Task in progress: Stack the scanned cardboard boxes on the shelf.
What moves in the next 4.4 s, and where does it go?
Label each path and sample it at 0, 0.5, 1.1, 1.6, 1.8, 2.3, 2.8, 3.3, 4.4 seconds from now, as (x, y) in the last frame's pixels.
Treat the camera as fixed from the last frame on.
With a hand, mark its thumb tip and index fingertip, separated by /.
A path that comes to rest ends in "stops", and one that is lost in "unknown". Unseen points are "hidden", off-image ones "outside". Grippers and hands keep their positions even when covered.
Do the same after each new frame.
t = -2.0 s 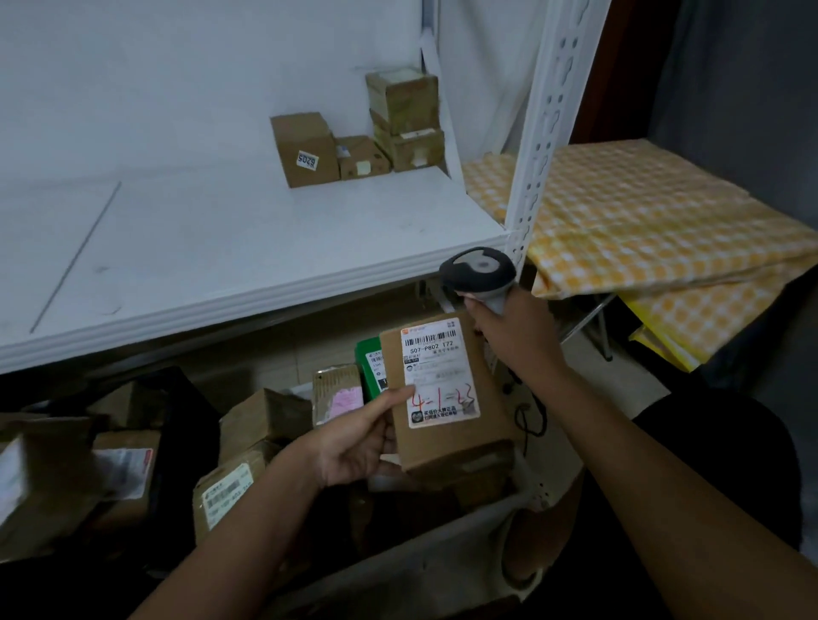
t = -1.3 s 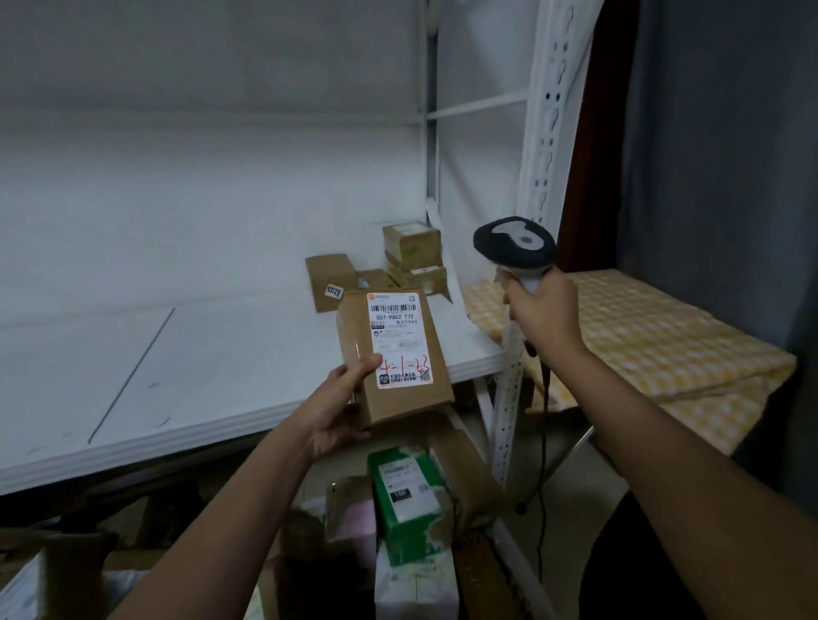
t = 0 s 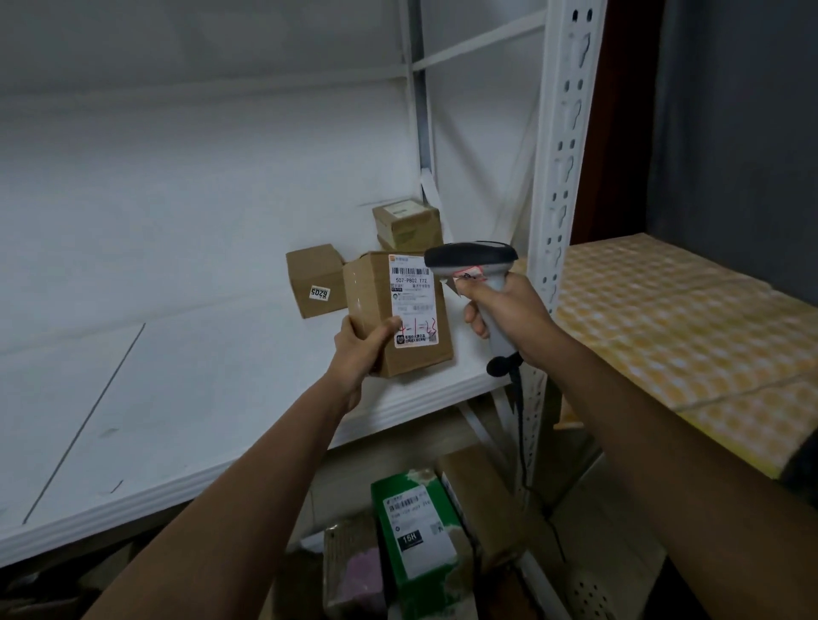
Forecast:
handheld barcode scanner: (483, 279) (484, 275) (479, 278) (408, 321) (381, 336) (364, 335) (358, 346) (406, 394) (458, 499)
brown cardboard box with orange-logo label: (399, 313) (402, 307) (391, 309) (265, 350) (262, 350) (259, 307) (262, 287) stops
left hand: (399, 317)/(372, 314) (400, 312)/(374, 309) (383, 312)/(369, 322) (239, 318)/(222, 329) (282, 368)/(256, 331) (232, 322)/(233, 298) (269, 319)/(249, 295) (318, 417)/(325, 403) (412, 565)/(399, 558)
right hand: (460, 282)/(460, 295) (461, 279)/(461, 292) (457, 284)/(457, 296) (391, 327)/(396, 340) (365, 344)/(372, 357) (349, 341)/(361, 350) (342, 349)/(358, 361) (388, 406)/(403, 422) (443, 510)/(457, 531)

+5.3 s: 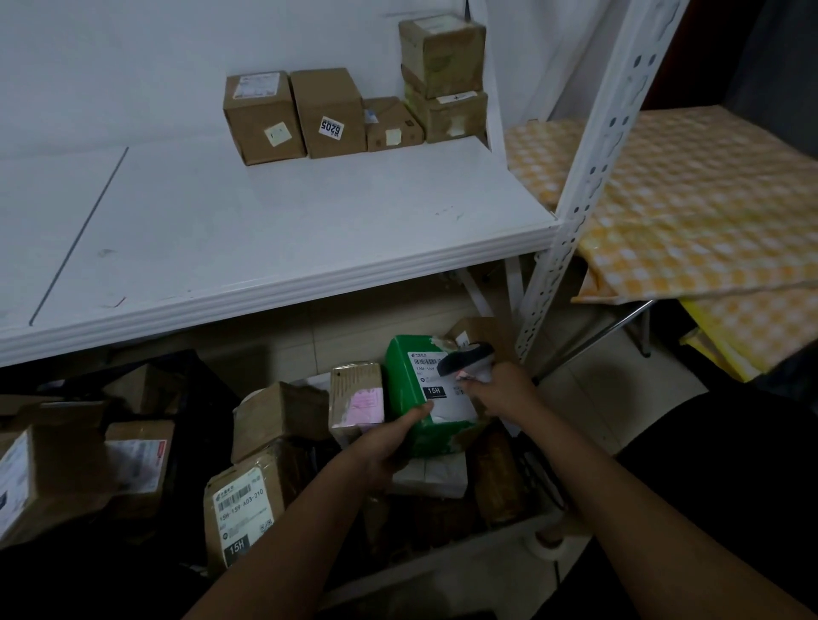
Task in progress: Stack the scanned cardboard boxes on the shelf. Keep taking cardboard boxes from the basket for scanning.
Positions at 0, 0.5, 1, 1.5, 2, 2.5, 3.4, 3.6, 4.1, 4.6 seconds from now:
handheld barcode scanner: (474, 369) (512, 277) (582, 146) (631, 79) (607, 33) (582, 31) (519, 78) (490, 75) (447, 99) (435, 105)
green cardboard box: (432, 392) (451, 370) (461, 236) (455, 133) (470, 124) (465, 124) (385, 119) (333, 60) (316, 54) (316, 50)
left hand: (435, 410)/(421, 416) (424, 400)/(421, 402) (434, 291)/(439, 293) (455, 170)/(435, 179) (478, 154)/(455, 168) (467, 161)/(457, 172) (350, 123)/(373, 132) (298, 56)/(314, 68) (309, 24)/outside (290, 61)/(293, 21)
right hand: (453, 377)/(469, 389) (494, 290)/(504, 294) (566, 174)/(586, 154) (602, 99)/(607, 116) (570, 53)/(568, 76) (546, 53)/(550, 75) (494, 89)/(494, 111) (468, 85)/(470, 109) (430, 108)/(440, 132) (419, 114)/(432, 137)

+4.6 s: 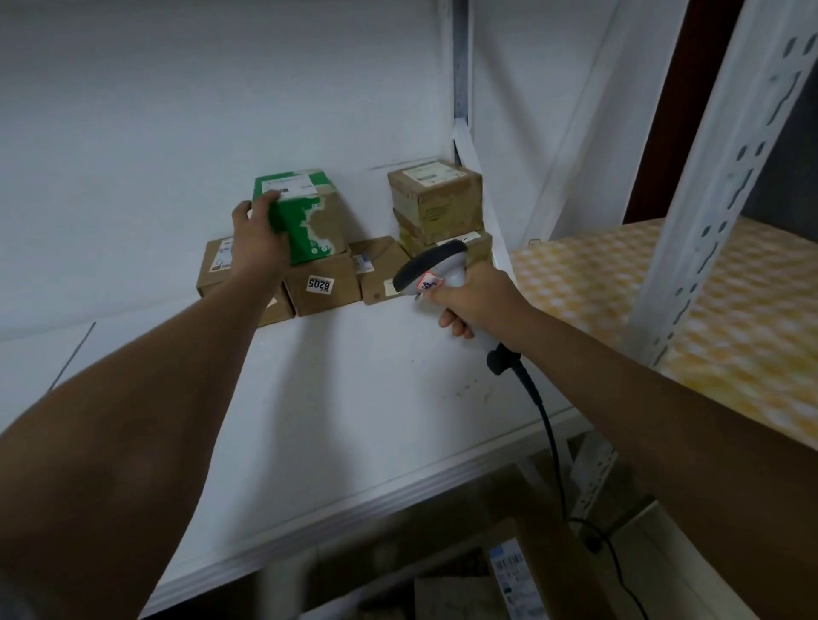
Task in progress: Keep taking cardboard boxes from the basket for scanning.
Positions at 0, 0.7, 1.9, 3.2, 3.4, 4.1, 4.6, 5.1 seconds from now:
handheld barcode scanner: (442, 276) (550, 328) (604, 549) (640, 572) (638, 584) (683, 379) (643, 342) (626, 342)
brown cardboard box with blue-striped label: (543, 573) (543, 573) (541, 582) outside outside (447, 425) (441, 393) (442, 384)
left hand: (271, 233)/(275, 194) (399, 351)/(412, 316) outside outside outside (458, 514)/(405, 459) (454, 451)/(395, 420) (451, 429)/(401, 409)
right hand: (424, 286)/(443, 311) (532, 354)/(566, 372) (587, 561)/(600, 586) (611, 561)/(618, 605) (596, 582)/outside (624, 390)/(614, 430) (592, 366)/(596, 407) (577, 363)/(587, 406)

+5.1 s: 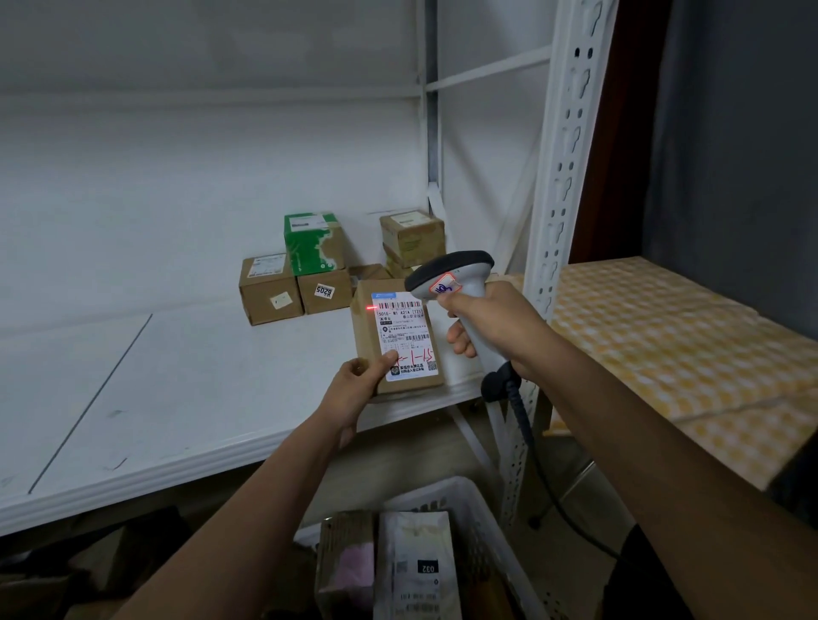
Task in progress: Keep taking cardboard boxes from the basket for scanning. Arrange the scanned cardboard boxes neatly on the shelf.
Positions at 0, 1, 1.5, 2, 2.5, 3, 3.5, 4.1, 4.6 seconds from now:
handheld barcode scanner: (461, 288) (464, 306) (445, 314) (444, 316) (451, 325) (436, 410) (458, 470) (477, 384) (476, 367)
brown cardboard box with blue-striped label: (396, 335) (383, 290) (375, 276) (375, 268) stops
cardboard box with pink patch: (345, 562) (345, 562) (345, 562) (345, 562) (345, 562) (345, 562) (348, 546) (371, 471) (350, 377)
left hand: (395, 347)/(373, 356) (380, 284)/(382, 295) (376, 303)/(348, 288) (374, 310)/(386, 282) (385, 316)/(388, 283) (349, 444)/(353, 416) (387, 548)/(336, 505) (332, 451)/(320, 429) (335, 382)/(307, 395)
right hand: (441, 296)/(448, 318) (448, 308)/(453, 326) (431, 319)/(435, 331) (429, 319)/(434, 332) (436, 330)/(441, 343) (417, 415)/(422, 436) (440, 473)/(443, 498) (460, 382)/(459, 407) (458, 367)/(459, 386)

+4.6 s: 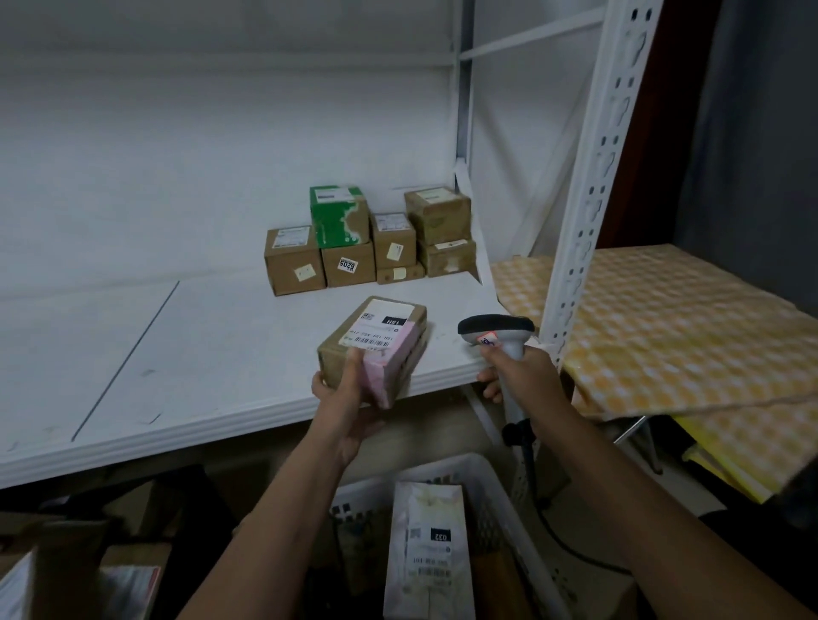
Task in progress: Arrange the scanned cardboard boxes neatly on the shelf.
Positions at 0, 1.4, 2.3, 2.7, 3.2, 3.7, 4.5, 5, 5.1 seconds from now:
handheld barcode scanner: (504, 344) (477, 314) (474, 319) (445, 302) (395, 269) (388, 285) (374, 380) (386, 487) (388, 495)
cardboard box with pink patch: (374, 349) (393, 324) (395, 322) (321, 305) (271, 222) (284, 221) stops
left hand: (361, 352)/(332, 364) (400, 357)/(380, 360) (399, 350)/(377, 355) (320, 332)/(324, 336) (259, 218)/(253, 239) (273, 242)/(253, 235) (273, 376)/(280, 363) (255, 600)/(203, 598) (279, 603)/(262, 600)
right hand: (485, 343)/(484, 362) (454, 319)/(461, 346) (451, 324)/(455, 349) (425, 307)/(431, 332) (378, 272)/(386, 293) (375, 289)/(382, 306) (357, 393)/(371, 413) (365, 500)/(377, 519) (367, 510)/(378, 531)

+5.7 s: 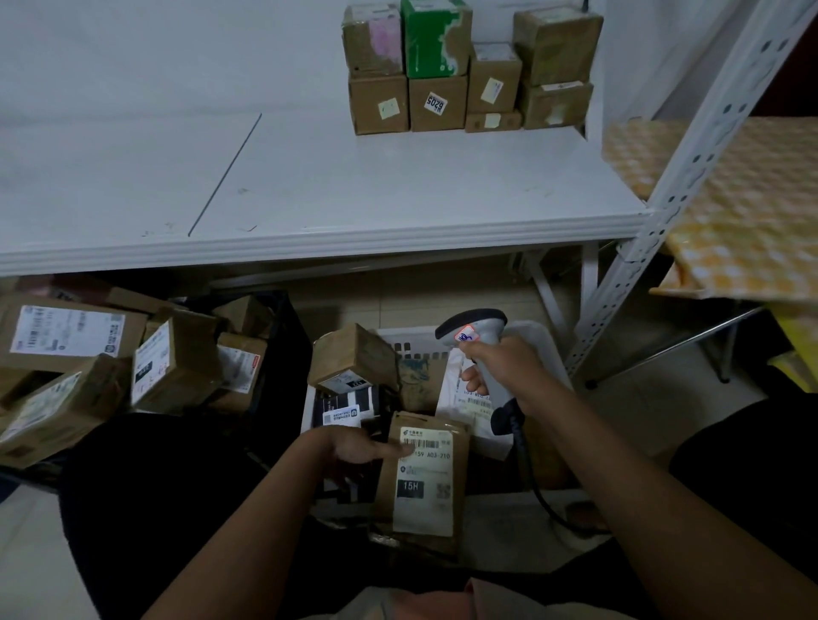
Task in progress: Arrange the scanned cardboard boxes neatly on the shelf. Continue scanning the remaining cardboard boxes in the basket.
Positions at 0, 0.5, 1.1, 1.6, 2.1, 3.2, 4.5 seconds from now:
handheld barcode scanner: (481, 339) (487, 348) (513, 349) (564, 283) (632, 145) (611, 27) (612, 71)
taped brown cardboard box with 15H label: (424, 481) (451, 485) (467, 481) (431, 327) (483, 186) (511, 97) outside
left hand: (417, 447)/(388, 456) (443, 462)/(430, 483) (458, 468)/(447, 484) (405, 320)/(420, 344) (439, 222)/(451, 233) (480, 148)/(455, 164) outside/(509, 11)
right hand: (461, 344)/(464, 364) (468, 352)/(471, 372) (491, 351)/(492, 375) (539, 283)/(532, 303) (600, 147)/(591, 172) (576, 45)/(576, 80) (592, 69)/(587, 100)

